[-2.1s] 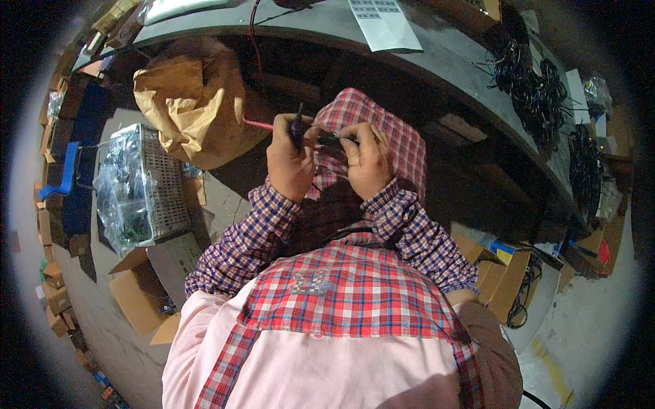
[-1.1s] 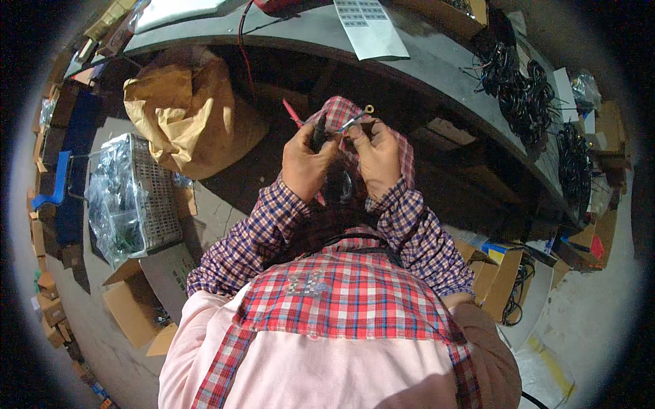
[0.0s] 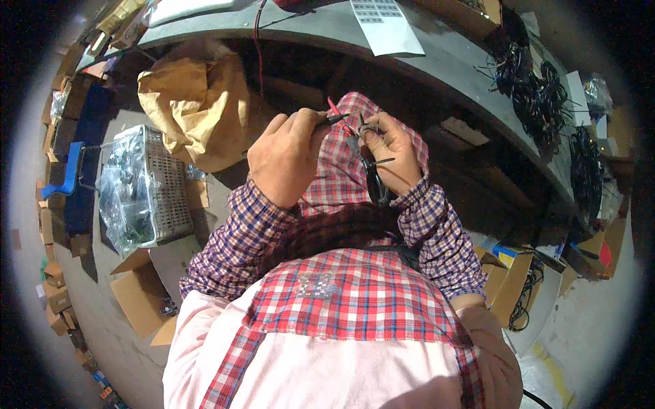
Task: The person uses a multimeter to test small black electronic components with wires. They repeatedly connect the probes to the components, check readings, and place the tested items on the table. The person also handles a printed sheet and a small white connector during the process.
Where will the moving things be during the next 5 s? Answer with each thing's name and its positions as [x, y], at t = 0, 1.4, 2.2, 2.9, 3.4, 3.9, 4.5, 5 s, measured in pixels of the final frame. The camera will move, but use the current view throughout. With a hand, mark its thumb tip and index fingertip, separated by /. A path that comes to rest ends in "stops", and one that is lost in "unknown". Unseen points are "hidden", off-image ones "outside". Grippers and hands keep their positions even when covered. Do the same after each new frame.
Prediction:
red multimeter probe: [337, 110] [331, 116] [329, 139] [265, 119] hidden outside outside outside
black multimeter probe: [330, 121] [324, 131] [287, 142] [239, 134] hidden outside outside outside
coiled black cable with ring terminals: [375, 178] [377, 174] [389, 178] [399, 175] [427, 168] [453, 172] [428, 186] [426, 188]
small white label sticker: hidden hidden hidden hidden [449, 153] [448, 164] [448, 175] [447, 178]
left hand: [322, 130]/[321, 117] [317, 135]/[316, 120] [296, 132]/[302, 115] [241, 125]/[238, 113] outside unknown
right hand: [362, 132]/[361, 130] [358, 142]/[359, 137] [399, 143]/[393, 136] [414, 158]/[422, 151] [444, 156]/[447, 156] [453, 176]/[467, 159] [445, 181]/[448, 175] [444, 185]/[448, 179]

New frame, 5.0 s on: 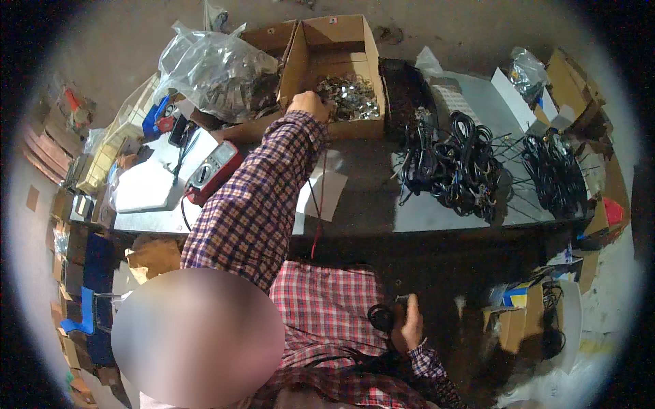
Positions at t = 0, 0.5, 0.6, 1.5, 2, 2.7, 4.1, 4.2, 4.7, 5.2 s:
red multimeter probe: [325, 92] [327, 106] [322, 119] stops
black multimeter probe: [324, 93] [319, 99] [317, 118] stops
coiled black cable with ring terminals: [384, 317] [381, 316] [382, 317] [324, 330] [282, 342] [283, 351] [287, 358] [287, 358] [290, 361] [295, 358]
small white label sticker: [402, 299] [397, 299] [397, 299] [369, 279] [326, 299] [331, 311] [322, 343] [323, 344] [326, 348] [331, 346]
left hand: [334, 103]/[314, 108] [322, 90]/[307, 96] [317, 88]/[303, 93] [272, 268]/[285, 253] [311, 323]/[310, 317] [308, 344]/[304, 337] [317, 344]/[316, 348] [318, 344]/[318, 346] [321, 350]/[322, 348] [321, 345]/[319, 352]
right hand: [401, 307]/[404, 298] [394, 304]/[396, 298] [395, 304]/[397, 299] [359, 285]/[367, 282] [324, 303]/[328, 301] [440, 247]/[426, 258] [327, 341]/[324, 342] [328, 341]/[325, 343] [332, 344]/[329, 345] [336, 346]/[334, 341]

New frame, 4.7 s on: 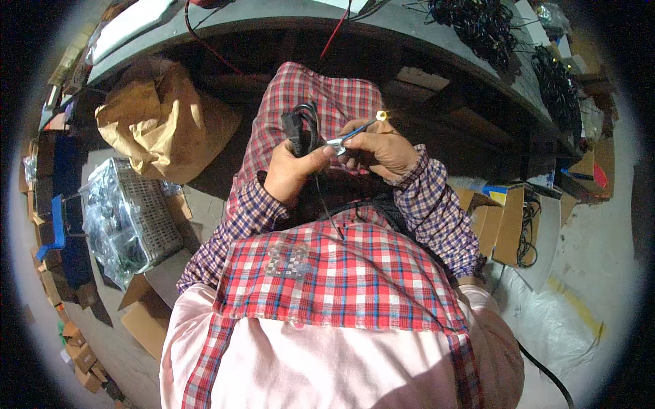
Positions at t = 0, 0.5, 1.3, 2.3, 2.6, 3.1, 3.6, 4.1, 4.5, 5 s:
coiled black cable with ring terminals: [303, 133] [305, 138] [299, 140] [300, 140] [274, 130] [267, 118] [328, 152] [334, 158] stops
white printed label sheet: [344, 4] [344, 4] [344, 4] [344, 4] [344, 4] [344, 4] [344, 4] [344, 4] [292, 7] [252, 29]
small white label sticker: [337, 146] [341, 148] [330, 157] [338, 142] [401, 115] hidden hidden hidden hidden hidden
left hand: [331, 148]/[329, 151] [327, 147]/[322, 159] [320, 155]/[314, 161] [317, 143]/[305, 161] [297, 137]/[288, 145] [303, 124]/[298, 131] [231, 110]/[231, 92] [276, 11]/[280, 3] [269, 37]/[264, 33] [263, 56]/[265, 49]
right hand: [347, 139]/[341, 142] [349, 146]/[346, 142] [336, 159]/[339, 157] [346, 145]/[344, 145] [402, 118]/[402, 115] [351, 110]/[353, 118] [339, 133]/[342, 138] [320, 23]/outside [314, 31]/[302, 12] [298, 56]/[285, 35]

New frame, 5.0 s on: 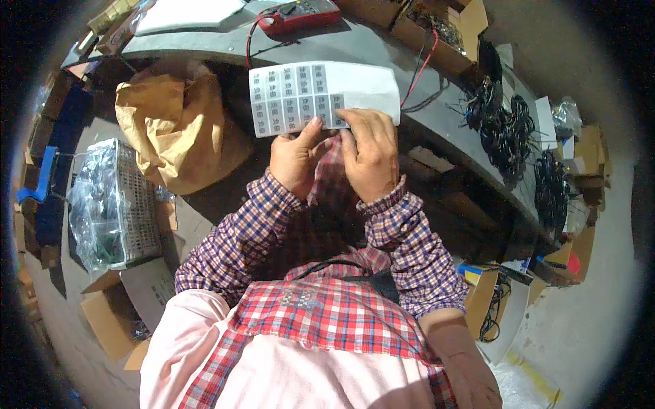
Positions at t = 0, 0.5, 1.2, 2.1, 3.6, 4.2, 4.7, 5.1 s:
white printed label sheet: [322, 97] [303, 108] [344, 104] [342, 116] [373, 60] [347, 75] stops
small white label sticker: [338, 110] [352, 117] [373, 127] hidden [426, 142] [419, 167] [337, 184] [368, 164]
left hand: [316, 120]/[317, 112] [339, 142]/[341, 135] [356, 139]/[357, 129] [371, 154]/[369, 140] [349, 65]/[344, 58] [331, 74]/[326, 55] [301, 186]/[296, 176] [341, 214]/[343, 193]
right hand: [348, 133]/[346, 113] [358, 149]/[364, 142] [373, 153]/[385, 144] [387, 158]/[394, 150] [431, 156]/[423, 156] [426, 181]/[418, 182] [345, 192]/[339, 189] [362, 175]/[355, 172]

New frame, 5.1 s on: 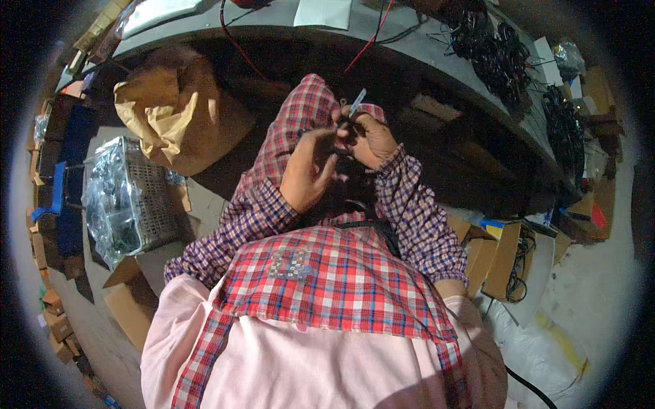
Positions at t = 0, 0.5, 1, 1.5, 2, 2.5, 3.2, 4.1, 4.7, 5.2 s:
coiled black cable with ring terminals: [339, 148] [323, 136] [297, 158] [311, 159] [309, 163] [308, 166] [314, 165] [179, 173] [143, 254] hidden
small white label sticker: [357, 102] [365, 110] [347, 111] [322, 129] [330, 137] [330, 145] [333, 149] hidden hidden hidden
left hand: [332, 155]/[330, 132] [338, 142]/[335, 130] [316, 127]/[315, 134] [323, 141]/[321, 140] [321, 140]/[321, 140] [324, 151]/[330, 151] [330, 157]/[335, 154] [169, 167]/[180, 166] [151, 246]/[144, 257] [251, 112]/[249, 85]
right hand: [353, 115]/[344, 113] [360, 123]/[352, 115] [346, 111]/[358, 116] [331, 133]/[339, 139] [341, 140]/[338, 142] [342, 153]/[337, 141] [339, 145]/[341, 138] [377, 97]/[377, 85] [411, 86]/[414, 74] [522, 62]/[525, 65]

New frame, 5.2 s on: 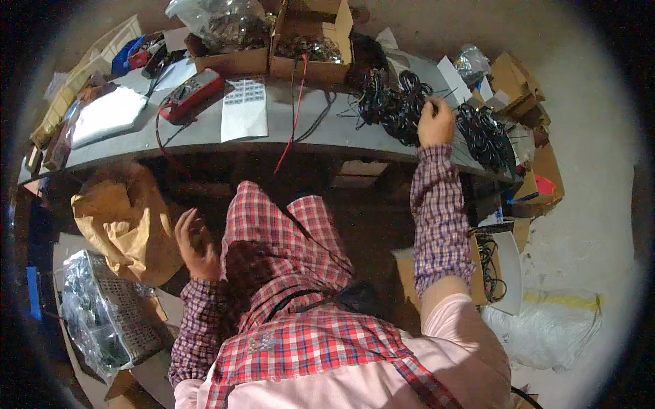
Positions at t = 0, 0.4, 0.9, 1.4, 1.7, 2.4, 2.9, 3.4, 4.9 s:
coiled black cable with ring terminals: hidden [432, 81] [349, 147] [333, 179] [329, 174] [323, 185] [312, 186] [269, 249] [254, 261]
left hand: [204, 233]/[196, 210] [240, 225]/[243, 207] [300, 203]/[304, 192] [286, 218]/[286, 209] [294, 231]/[296, 227] [287, 233]/[299, 225] [289, 238]/[293, 242] [256, 246]/[250, 240] [236, 232]/[237, 234]
right hand: [426, 103]/[429, 104] [429, 87]/[430, 100] [360, 147]/[338, 153] [325, 186]/[324, 191] [318, 195]/[314, 187] [317, 188]/[313, 190] [312, 200]/[309, 204] [274, 247]/[269, 234] [249, 234]/[258, 230]

